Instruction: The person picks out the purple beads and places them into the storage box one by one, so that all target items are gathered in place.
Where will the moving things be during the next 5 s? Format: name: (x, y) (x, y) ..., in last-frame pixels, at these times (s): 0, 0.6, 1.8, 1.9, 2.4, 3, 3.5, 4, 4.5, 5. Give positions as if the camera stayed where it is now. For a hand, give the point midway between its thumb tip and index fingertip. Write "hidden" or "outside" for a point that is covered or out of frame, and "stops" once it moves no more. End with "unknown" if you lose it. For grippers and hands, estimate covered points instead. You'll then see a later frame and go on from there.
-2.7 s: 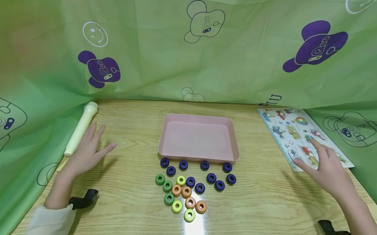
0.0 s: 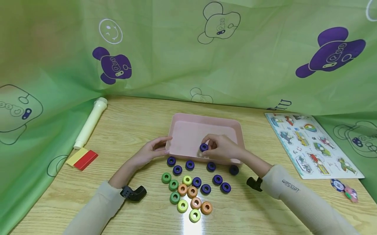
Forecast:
purple ring bead: (204, 148) (195, 152) (173, 151) stops
purple ring bead: (226, 188) (226, 188) (226, 188) (226, 188) (226, 188) (226, 188) (226, 188) (225, 188) (222, 173) (209, 150)
right hand: (206, 151) (200, 153) (180, 152) (181, 152) (204, 151) (235, 179) (233, 189) (231, 190) (228, 177) (214, 153)

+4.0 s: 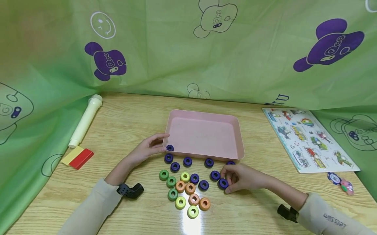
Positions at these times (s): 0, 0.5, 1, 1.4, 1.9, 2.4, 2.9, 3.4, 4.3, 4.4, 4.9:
purple ring bead: (223, 184) (220, 169) (206, 147) (200, 146) (193, 150) (183, 149) (177, 149) stops
right hand: (228, 187) (225, 173) (211, 150) (205, 149) (200, 150) (189, 150) (183, 149) (193, 147) (219, 177) (218, 178) (217, 180)

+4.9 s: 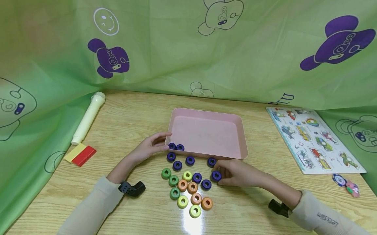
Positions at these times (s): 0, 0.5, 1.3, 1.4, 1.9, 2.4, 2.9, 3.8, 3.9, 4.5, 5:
purple ring bead: (216, 176) (211, 152) (202, 149) (200, 149) (189, 149) stops
purple ring bead: (206, 185) (206, 185) (206, 185) (206, 185) (206, 185) (206, 185) (206, 185) (206, 185) (206, 184) (210, 174) (216, 143)
right hand: (220, 179) (216, 155) (208, 150) (205, 150) (195, 149) (198, 147) (220, 154) (211, 189) (211, 190) (214, 177) (221, 145)

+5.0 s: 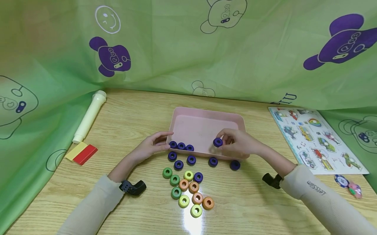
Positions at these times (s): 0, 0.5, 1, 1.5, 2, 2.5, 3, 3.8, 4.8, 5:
purple ring bead: (218, 142) (212, 149) (203, 150) (199, 149) stops
purple ring bead: (199, 177) (199, 177) (199, 177) (199, 177) (199, 177) (199, 177) (198, 177) (215, 149) (207, 149) (207, 149)
right hand: (223, 145) (217, 150) (209, 149) (204, 149) (209, 148) (205, 175) (201, 181) (220, 152) (215, 149) (222, 148)

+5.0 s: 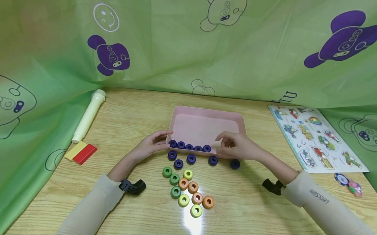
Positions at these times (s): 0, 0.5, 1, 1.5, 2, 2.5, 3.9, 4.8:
purple ring bead: (235, 164) (235, 164) (231, 164) (224, 176) (226, 156) (222, 144) (215, 150) (215, 150)
purple ring bead: (213, 161) (213, 161) (213, 161) (213, 161) (213, 161) (213, 161) (213, 161) (206, 166)
right hand: (222, 147) (248, 165) (241, 168) (227, 179) (229, 159) (225, 147) (225, 147) (216, 170)

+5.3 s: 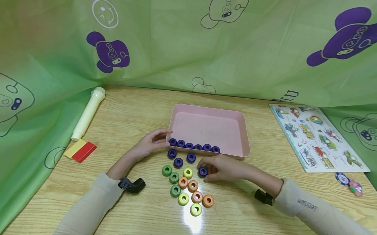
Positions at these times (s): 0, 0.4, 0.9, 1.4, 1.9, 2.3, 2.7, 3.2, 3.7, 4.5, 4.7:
purple ring bead: (203, 172) (219, 176) (233, 142) (227, 147) (224, 150) stops
purple ring bead: (191, 158) (191, 158) (191, 158) (191, 158) (191, 158) (191, 158) (191, 158) (192, 160) (203, 176) (248, 157) (246, 151)
right hand: (205, 176) (221, 179) (237, 145) (229, 150) (228, 150) (225, 137) (202, 160) (197, 165) (206, 180) (252, 160) (251, 152)

